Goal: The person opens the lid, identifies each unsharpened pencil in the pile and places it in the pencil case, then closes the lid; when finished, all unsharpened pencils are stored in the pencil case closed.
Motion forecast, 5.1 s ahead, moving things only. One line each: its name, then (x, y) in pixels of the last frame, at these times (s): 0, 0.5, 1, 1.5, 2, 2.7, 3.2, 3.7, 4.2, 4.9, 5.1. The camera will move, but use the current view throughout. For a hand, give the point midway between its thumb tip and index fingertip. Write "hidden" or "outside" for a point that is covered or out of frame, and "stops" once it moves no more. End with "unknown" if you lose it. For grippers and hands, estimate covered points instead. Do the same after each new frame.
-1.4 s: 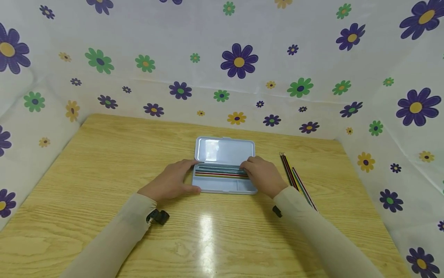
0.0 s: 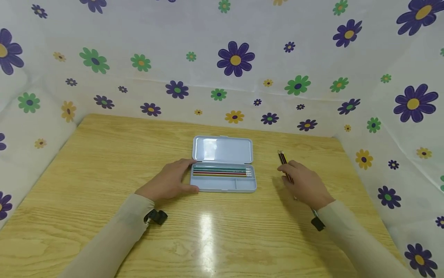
red striped pencil: (305, 190) (305, 190) (308, 194) (309, 189) (309, 191) (313, 186) (307, 171) (289, 164) (268, 166) (234, 168) (224, 170)
right hand: (280, 174) (310, 199) (309, 205) (310, 199) (313, 201) (317, 198) (314, 187) (304, 178) (286, 176) (256, 173) (249, 173)

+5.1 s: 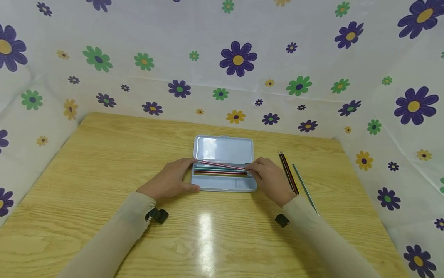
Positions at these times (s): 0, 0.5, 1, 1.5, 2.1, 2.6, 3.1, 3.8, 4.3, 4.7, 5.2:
right hand: (249, 170) (242, 171) (241, 172) (241, 173) (241, 174) (245, 173) (287, 178) (313, 205) stops

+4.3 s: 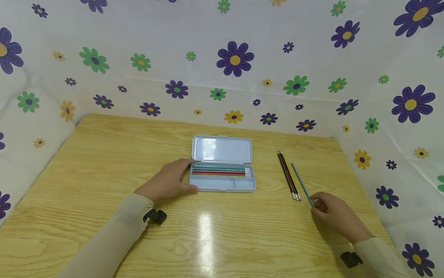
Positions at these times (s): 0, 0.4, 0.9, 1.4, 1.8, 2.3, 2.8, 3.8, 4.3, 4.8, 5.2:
green pencil: (305, 190) (304, 188) (304, 188) (307, 181) (290, 168) (238, 161) (222, 164) (220, 169) stops
right hand: (309, 204) (310, 202) (311, 202) (315, 196) (301, 182) (260, 171) (244, 170) (239, 172) (239, 172) (247, 170) (256, 165)

